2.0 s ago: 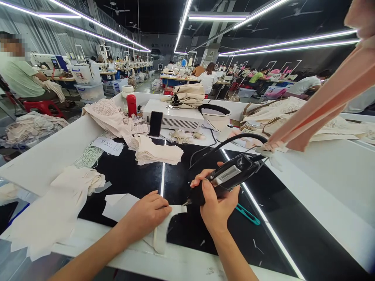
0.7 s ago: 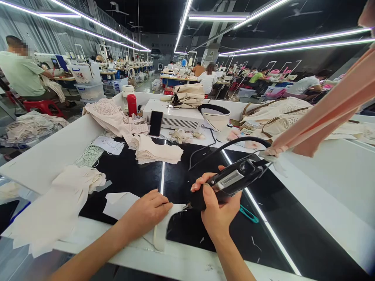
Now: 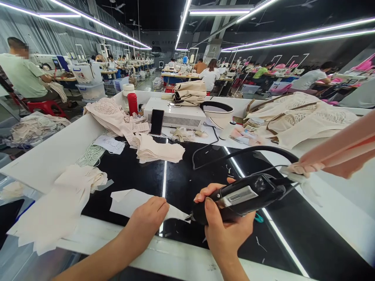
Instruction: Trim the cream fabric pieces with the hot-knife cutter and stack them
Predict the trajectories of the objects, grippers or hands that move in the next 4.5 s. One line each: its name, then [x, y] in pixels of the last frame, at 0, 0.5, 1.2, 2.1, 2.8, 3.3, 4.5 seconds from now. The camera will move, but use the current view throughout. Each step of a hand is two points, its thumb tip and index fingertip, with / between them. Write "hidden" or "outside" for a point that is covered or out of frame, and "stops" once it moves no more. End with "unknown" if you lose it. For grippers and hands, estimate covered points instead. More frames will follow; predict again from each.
black hot-knife cutter: [237, 198] [237, 205] [238, 207] [228, 189] [221, 188] [224, 194] [210, 177]
left hand: [155, 209]/[168, 212] [167, 218]/[172, 211] [173, 245]/[177, 217] [175, 256]/[179, 219] [174, 261]/[179, 225] [171, 256]/[175, 222] [172, 256]/[174, 224]
right hand: [204, 192]/[228, 181] [200, 197]/[225, 185] [201, 199]/[225, 187] [197, 186]/[218, 174] [193, 185]/[213, 172] [192, 190]/[214, 177] [184, 176]/[202, 165]

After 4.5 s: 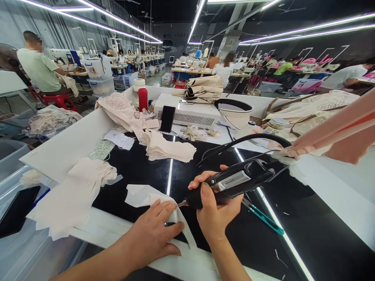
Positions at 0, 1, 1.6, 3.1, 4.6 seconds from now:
black hot-knife cutter: [230, 183] [284, 221] [273, 221] [268, 217] [237, 190]
cream fabric piece: [157, 199] [169, 212] [167, 211] [164, 208] [164, 210]
left hand: [179, 257]/[183, 225] [171, 227]/[173, 222] [188, 237]/[190, 241] [177, 228]/[188, 223] [180, 232]/[189, 224]
right hand: [199, 179]/[220, 168] [240, 210]/[260, 192] [234, 211]/[253, 194] [227, 209]/[248, 192] [206, 185]/[226, 173]

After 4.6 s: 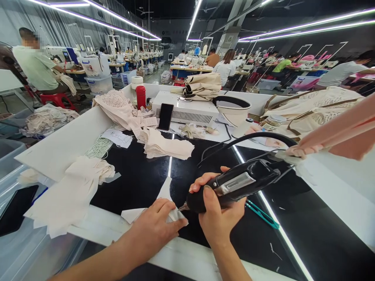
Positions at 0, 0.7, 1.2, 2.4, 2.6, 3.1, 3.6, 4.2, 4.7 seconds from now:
black hot-knife cutter: [233, 185] [237, 190] [223, 180] [227, 184] [228, 183] [221, 177] [208, 171] [206, 166] [215, 163]
cream fabric piece: [162, 207] [167, 212] [167, 212] [170, 220] [170, 220] [170, 219] stops
left hand: [178, 228]/[187, 219] [168, 223]/[177, 215] [170, 224]/[178, 215] [168, 211]/[172, 208] [166, 210]/[171, 207] [165, 209]/[173, 208] [165, 210]/[173, 207] [166, 212]/[173, 207] [161, 207]/[173, 207]
right hand: [202, 181]/[222, 169] [203, 185]/[223, 173] [197, 178]/[216, 166] [197, 181]/[217, 169] [198, 182]/[218, 170] [197, 175]/[217, 164] [192, 171]/[211, 161] [190, 166]/[207, 157] [185, 166]/[199, 161]

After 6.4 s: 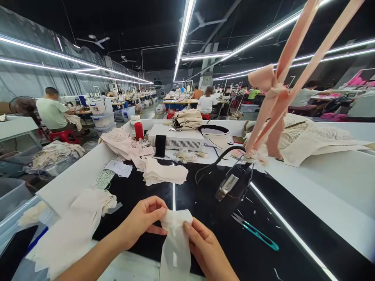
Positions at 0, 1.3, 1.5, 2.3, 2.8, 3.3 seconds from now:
cream fabric piece: [176, 240] [178, 220] [175, 208] [167, 228] [166, 229] [166, 185]
left hand: [170, 208]/[165, 212] [157, 192]/[154, 196] [152, 195]/[152, 197] [154, 235]/[159, 209] [151, 209]/[154, 207] [151, 173]/[151, 173]
right hand: [184, 221]/[174, 218] [173, 217]/[172, 217] [181, 207]/[179, 209] [182, 245]/[177, 239] [178, 221]/[175, 216] [175, 183]/[180, 189]

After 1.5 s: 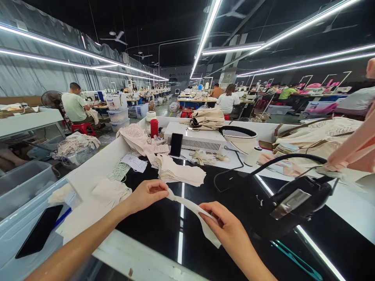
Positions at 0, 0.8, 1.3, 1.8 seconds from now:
cream fabric piece: [193, 211] [182, 229] [180, 230] [183, 185]
left hand: [170, 194]/[169, 196] [168, 233]/[173, 208] [165, 207]/[168, 206] [168, 172]/[167, 171]
right hand: [199, 210]/[197, 212] [198, 250]/[192, 242] [193, 224]/[190, 218] [193, 185]/[197, 192]

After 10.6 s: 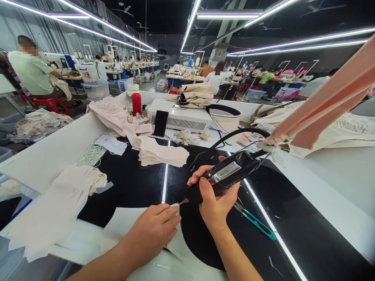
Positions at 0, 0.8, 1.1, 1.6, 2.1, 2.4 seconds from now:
black hot-knife cutter: [225, 174] [227, 172] [223, 174] [220, 174] [218, 172] [215, 174]
right hand: [199, 175]/[221, 158] [200, 173]/[221, 158] [197, 174]/[217, 159] [196, 174]/[216, 158] [193, 173]/[212, 158] [190, 174]/[209, 160]

